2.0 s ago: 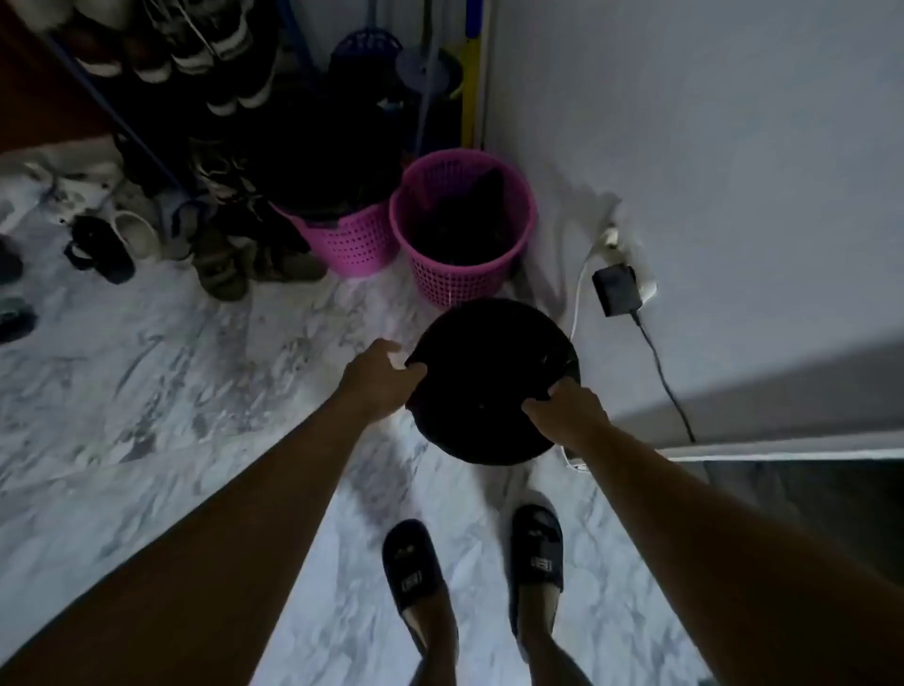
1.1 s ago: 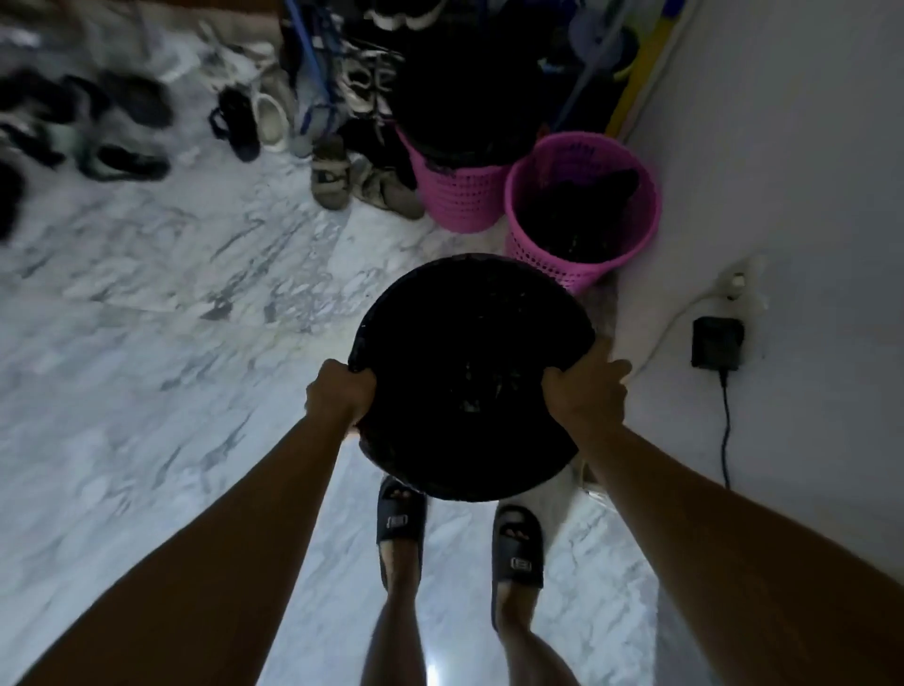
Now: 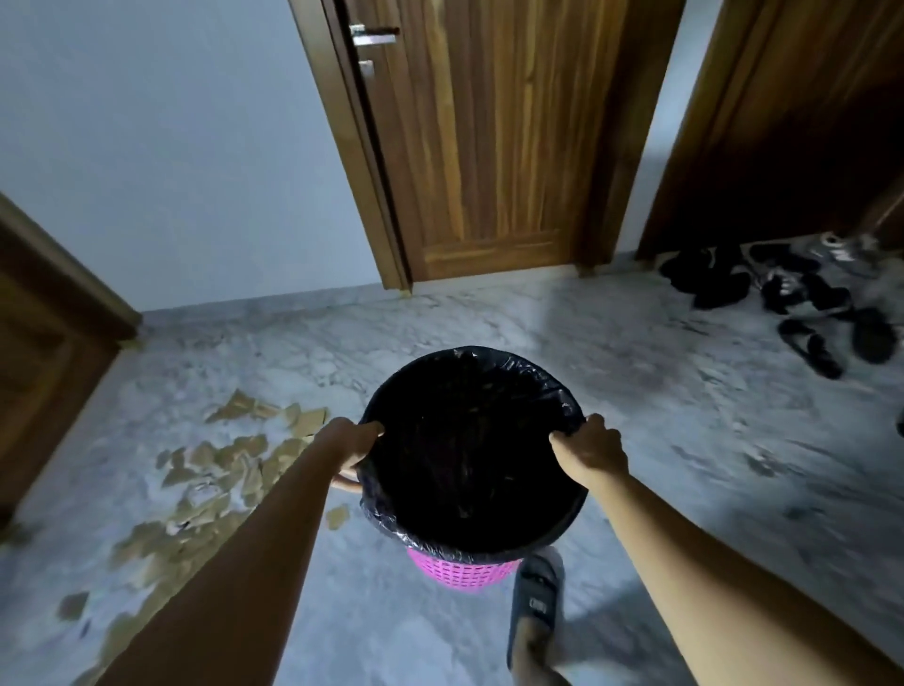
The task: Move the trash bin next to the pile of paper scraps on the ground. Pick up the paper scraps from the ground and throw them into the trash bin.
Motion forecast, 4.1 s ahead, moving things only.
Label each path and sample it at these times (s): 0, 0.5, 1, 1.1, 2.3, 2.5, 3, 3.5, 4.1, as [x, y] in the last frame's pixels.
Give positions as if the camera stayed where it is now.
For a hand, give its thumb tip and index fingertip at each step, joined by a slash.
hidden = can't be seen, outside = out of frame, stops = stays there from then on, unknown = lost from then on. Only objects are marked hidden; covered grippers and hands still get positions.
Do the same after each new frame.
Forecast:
pink trash bin with black liner: [472, 460] [461, 421] [475, 409] [474, 411] [483, 385] [483, 385] [483, 385] [483, 385] hidden
handful of brown cardboard scraps: hidden hidden hidden hidden hidden hidden hidden [250, 606] [273, 608]
bundle of brown cardboard scraps: hidden hidden hidden hidden hidden hidden hidden [309, 524] [328, 528]
left hand: [382, 430]/[373, 449] [396, 368]/[389, 382] [422, 376]/[419, 383] [423, 376]/[417, 382] [62, 663]/[26, 668] outside [130, 642]/[107, 647] [269, 606]/[245, 612] [279, 610]/[264, 608]
right hand: [551, 431]/[585, 429] [491, 365]/[516, 364] [487, 374]/[509, 365] [486, 377]/[509, 363] [123, 608]/[108, 576] [111, 641]/[94, 616] [180, 597]/[178, 570] [314, 546]/[316, 523] [316, 532]/[330, 519]

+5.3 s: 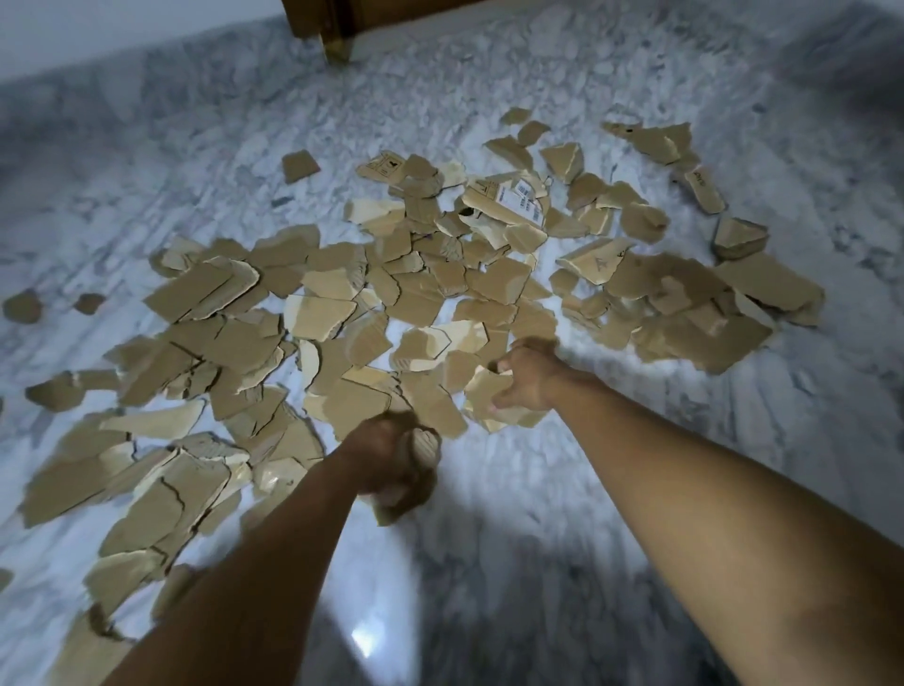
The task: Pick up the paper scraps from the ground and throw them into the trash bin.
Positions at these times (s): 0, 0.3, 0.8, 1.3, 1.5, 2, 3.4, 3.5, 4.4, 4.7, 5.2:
handful of brown cardboard scraps: [414, 464] [416, 469] [451, 451] [449, 446] [451, 449] [448, 440] [572, 331] [591, 328] [631, 359] [615, 365] [603, 349]
bundle of brown cardboard scraps: [497, 396] [509, 436] [573, 438] [551, 430] [547, 414] [541, 403] [643, 344] [669, 377] [704, 391] [715, 377] [701, 372]
left hand: [423, 457]/[419, 433] [426, 475]/[423, 429] [456, 442]/[461, 416] [453, 453]/[450, 415] [449, 436]/[442, 427] [442, 433]/[435, 424] [576, 347]/[566, 319] [590, 341]/[585, 321] [640, 361]/[634, 336] [615, 366]/[618, 340] [608, 358]/[607, 328]
right hand: [487, 405]/[497, 370] [498, 450]/[515, 406] [587, 465]/[583, 430] [534, 446]/[564, 418] [547, 433]/[557, 388] [571, 416]/[569, 397] [654, 352]/[649, 356] [668, 363]/[668, 358] [708, 410]/[728, 401] [717, 395]/[733, 385] [707, 396]/[728, 377]

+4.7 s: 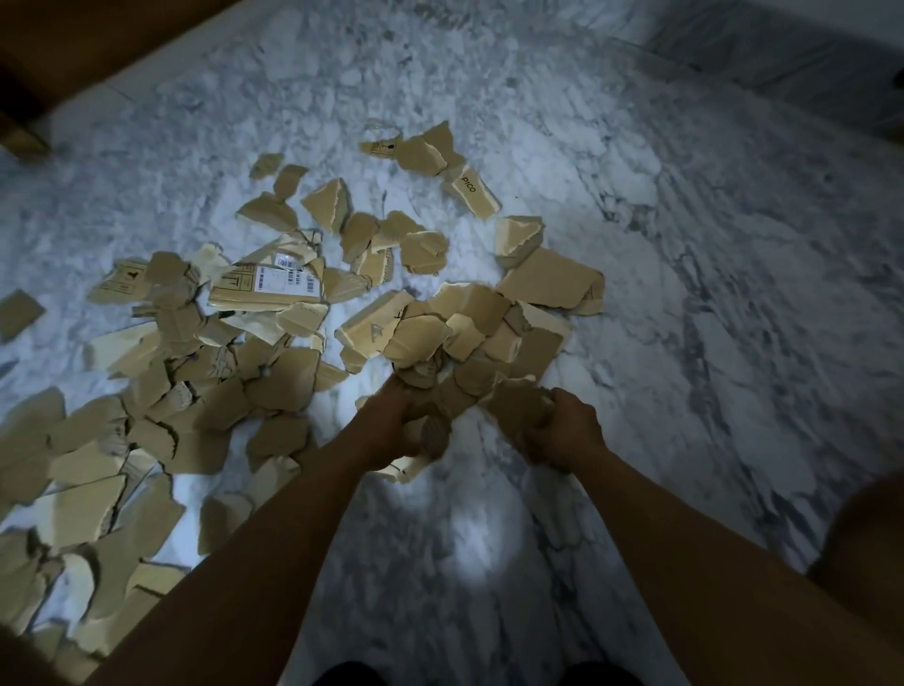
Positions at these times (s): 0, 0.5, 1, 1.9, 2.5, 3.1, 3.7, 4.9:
handful of brown cardboard scraps: [424, 436] [409, 421] [403, 426] [503, 374] [497, 366] [349, 417] [358, 403] [426, 350]
bundle of brown cardboard scraps: [518, 412] [507, 409] [459, 375] [595, 381] [588, 374] [406, 412] [419, 414] [511, 352]
left hand: [421, 440]/[421, 406] [413, 434]/[409, 394] [419, 439]/[403, 400] [509, 374]/[494, 353] [508, 378]/[494, 330] [353, 398]/[341, 373] [363, 408]/[349, 391] [429, 368]/[413, 350]
right hand: [523, 432]/[536, 414] [515, 436]/[533, 403] [475, 382]/[480, 376] [615, 400]/[624, 398] [584, 395]/[595, 399] [402, 434]/[406, 382] [443, 431]/[444, 412] [499, 368]/[518, 359]

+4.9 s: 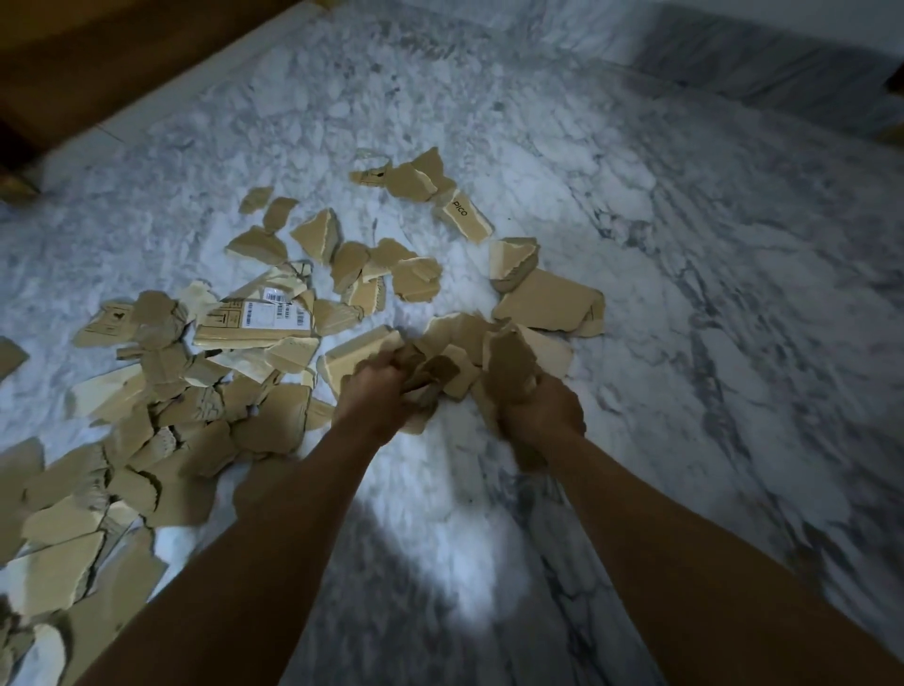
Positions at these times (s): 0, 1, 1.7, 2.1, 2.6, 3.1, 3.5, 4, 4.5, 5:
handful of brown cardboard scraps: [421, 382] [596, 159] hidden outside hidden hidden hidden hidden hidden hidden
bundle of brown cardboard scraps: [510, 379] [669, 185] hidden outside hidden hidden hidden hidden hidden hidden
handful of brown cardboard scraps: hidden hidden hidden hidden [450, 419] [450, 419] [460, 423] [459, 429] [454, 359] [465, 372]
stack of brown cardboard scraps: hidden hidden hidden hidden [552, 325] [552, 325] [552, 325] [534, 341] [517, 321] [512, 319]
left hand: [424, 401]/[407, 382] [597, 152]/[619, 174] unknown
right hand: [499, 397]/[519, 386] [655, 157]/[649, 177] unknown

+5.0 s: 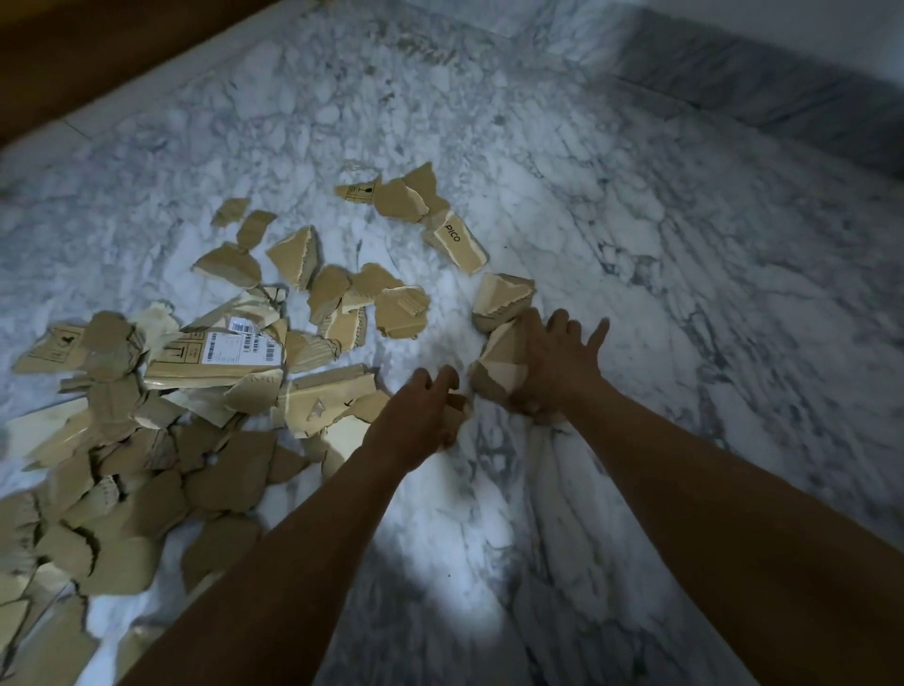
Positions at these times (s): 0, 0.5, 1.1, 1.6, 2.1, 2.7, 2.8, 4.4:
handful of brown cardboard scraps: [451, 416] [441, 424] [439, 427] [473, 327] [508, 304] [256, 391] [254, 403] hidden
stack of brown cardboard scraps: [504, 364] [566, 349] [552, 422] [572, 348] [568, 347] [435, 381] [387, 389] [466, 405]
left hand: [443, 428]/[449, 388] [443, 429]/[431, 409] [443, 428]/[427, 405] [495, 325]/[470, 318] [523, 317]/[505, 275] [270, 403]/[267, 392] [251, 418]/[247, 410] unknown
right hand: [498, 396]/[532, 317] [550, 347]/[565, 321] [542, 428]/[572, 385] [582, 354]/[593, 354] [593, 347]/[600, 346] [414, 392]/[437, 368] [366, 407]/[383, 380] [472, 404]/[485, 398]

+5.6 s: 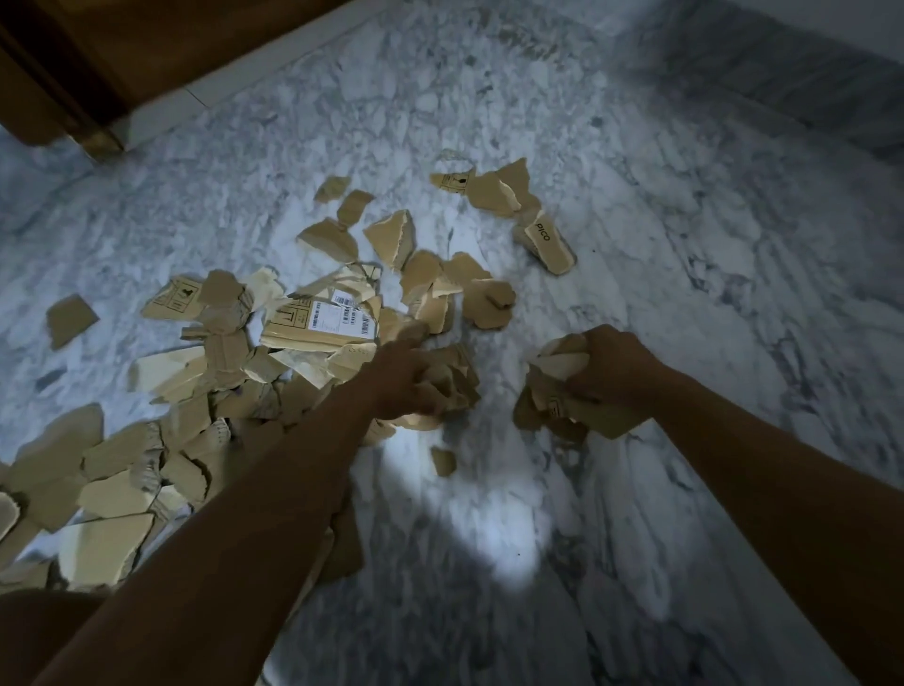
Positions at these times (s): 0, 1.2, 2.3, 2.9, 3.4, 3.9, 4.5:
handful of brown cardboard scraps: [445, 382] [450, 456] [413, 409] [397, 312] [412, 322] [516, 244] [557, 253]
stack of brown cardboard scraps: [568, 386] [554, 421] [445, 390] [497, 299] [491, 308] [610, 245] [625, 248]
left hand: [422, 403]/[443, 375] [436, 482]/[444, 447] [400, 418]/[388, 416] [404, 337]/[389, 329] [416, 334]/[411, 324] [505, 260]/[501, 250] [548, 261]/[553, 234]
right hand: [559, 382]/[568, 360] [536, 414]/[566, 380] [418, 366]/[439, 376] [477, 301]/[503, 282] [464, 300]/[478, 283] [604, 252]/[602, 229] [617, 246]/[640, 244]

